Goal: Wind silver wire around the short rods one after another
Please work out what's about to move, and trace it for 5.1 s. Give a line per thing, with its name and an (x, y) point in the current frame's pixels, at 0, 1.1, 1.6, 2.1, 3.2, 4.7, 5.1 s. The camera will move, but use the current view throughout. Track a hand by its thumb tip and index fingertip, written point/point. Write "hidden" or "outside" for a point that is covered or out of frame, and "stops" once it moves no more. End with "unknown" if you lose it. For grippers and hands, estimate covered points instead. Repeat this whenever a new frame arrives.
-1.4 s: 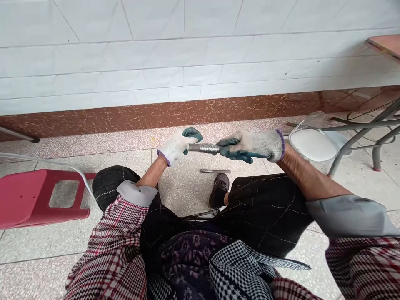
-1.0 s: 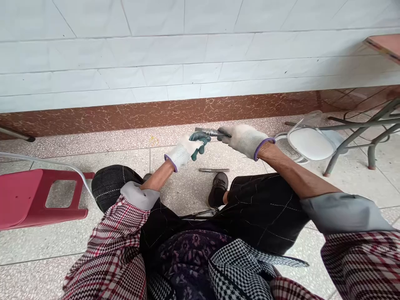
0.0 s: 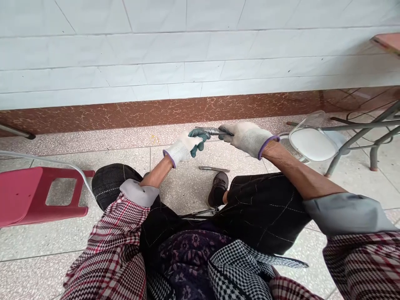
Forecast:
short metal rod wound with silver wire: (217, 133) (220, 134) (219, 145) (218, 134) (215, 149) (222, 129) (211, 132)
left hand: (203, 138)/(206, 137) (210, 142)/(209, 142) (203, 139)/(205, 140) (206, 144)/(211, 144) (202, 147)/(207, 147) (199, 139)/(202, 136) (201, 133)/(202, 133)
right hand: (220, 137)/(221, 137) (222, 140)/(223, 140) (222, 152)/(222, 150) (220, 139)/(221, 138) (217, 150)/(216, 149) (216, 132)/(216, 134) (209, 138)/(212, 141)

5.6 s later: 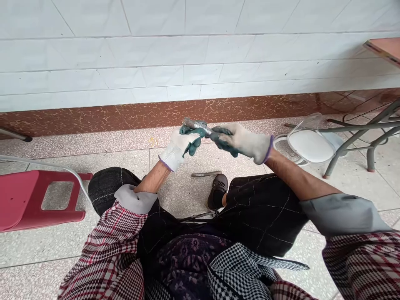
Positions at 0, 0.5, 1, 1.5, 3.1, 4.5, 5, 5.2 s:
short metal rod wound with silver wire: (209, 132) (216, 124) (216, 133) (214, 147) (213, 147) (221, 129) stops
left hand: (202, 133)/(203, 133) (200, 135)/(204, 134) (203, 141)/(201, 143) (203, 155)/(204, 154) (207, 145)/(205, 145) (203, 146)/(211, 143) (204, 157)/(207, 152) (203, 158)/(207, 154)
right hand: (209, 137)/(213, 143) (216, 130)/(215, 133) (215, 137)/(213, 141) (212, 150)/(213, 145) (211, 151)/(213, 150) (222, 135)/(223, 136) unknown

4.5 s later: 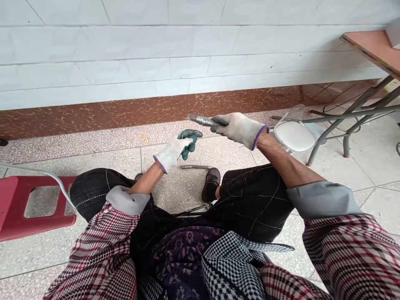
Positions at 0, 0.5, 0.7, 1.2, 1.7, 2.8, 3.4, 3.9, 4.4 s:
short metal rod wound with silver wire: (211, 123) (211, 122) (211, 121) (211, 119) (209, 125) (197, 125) (202, 120) (204, 122) (196, 124)
left hand: (193, 141)/(201, 138) (195, 152)/(198, 148) (195, 153)/(198, 149) (194, 138)/(198, 137) (193, 141)/(198, 138) (190, 123)/(194, 126) (195, 119)/(193, 116) (199, 125)/(194, 123) (193, 124)/(187, 127)

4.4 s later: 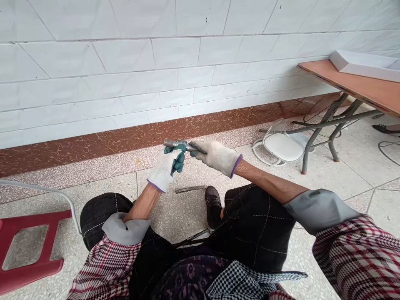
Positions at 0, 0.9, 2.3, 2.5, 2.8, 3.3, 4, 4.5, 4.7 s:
short metal rod wound with silver wire: (188, 148) (200, 139) hidden (203, 152) (199, 137) (200, 166) (203, 162) (204, 147) (202, 151)
short dark metal rod: (191, 188) (191, 188) (191, 188) (191, 188) (191, 188) (190, 189) (176, 218) stops
left hand: (184, 149)/(178, 152) (188, 161)/(192, 159) (190, 177)/(190, 175) (192, 172)/(192, 169) (186, 161)/(189, 162) (189, 169)/(189, 165) (185, 160)/(186, 158) (193, 167)/(196, 167) (189, 162)/(193, 161)
right hand: (193, 155)/(190, 153) (200, 143)/(202, 139) unknown

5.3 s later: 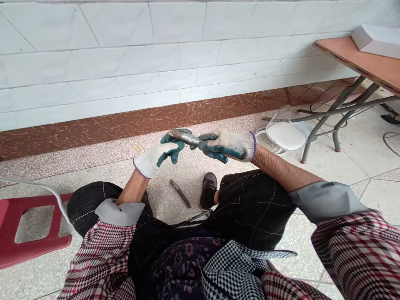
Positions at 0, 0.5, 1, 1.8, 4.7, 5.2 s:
short metal rod wound with silver wire: (197, 142) (193, 135) (194, 132) (198, 131) (201, 146) (210, 122)
left hand: (184, 146)/(183, 145) (185, 136)/(179, 140) (187, 132)/(179, 137) (185, 141)/(186, 140) (192, 151)/(191, 147) (189, 146)/(192, 145)
right hand: (196, 148)/(195, 150) (198, 141)/(195, 137) (194, 140)/(199, 142) (197, 136)/(201, 140) unknown

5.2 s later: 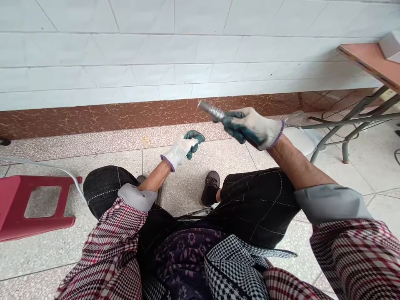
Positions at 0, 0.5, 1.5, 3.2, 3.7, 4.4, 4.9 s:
short metal rod wound with silver wire: (224, 118) (208, 151) (210, 140) (206, 137) (211, 136) (211, 127) (202, 126)
left hand: (199, 141)/(202, 140) (199, 150)/(200, 146) (201, 145)/(201, 144) (195, 143)/(197, 140) unknown
right hand: (220, 120)/(221, 123) (206, 151)/(208, 151) (206, 143)/(206, 141) (202, 139)/(202, 137) (212, 141)/(206, 143) (208, 131)/(207, 134) (198, 133)/(204, 135)

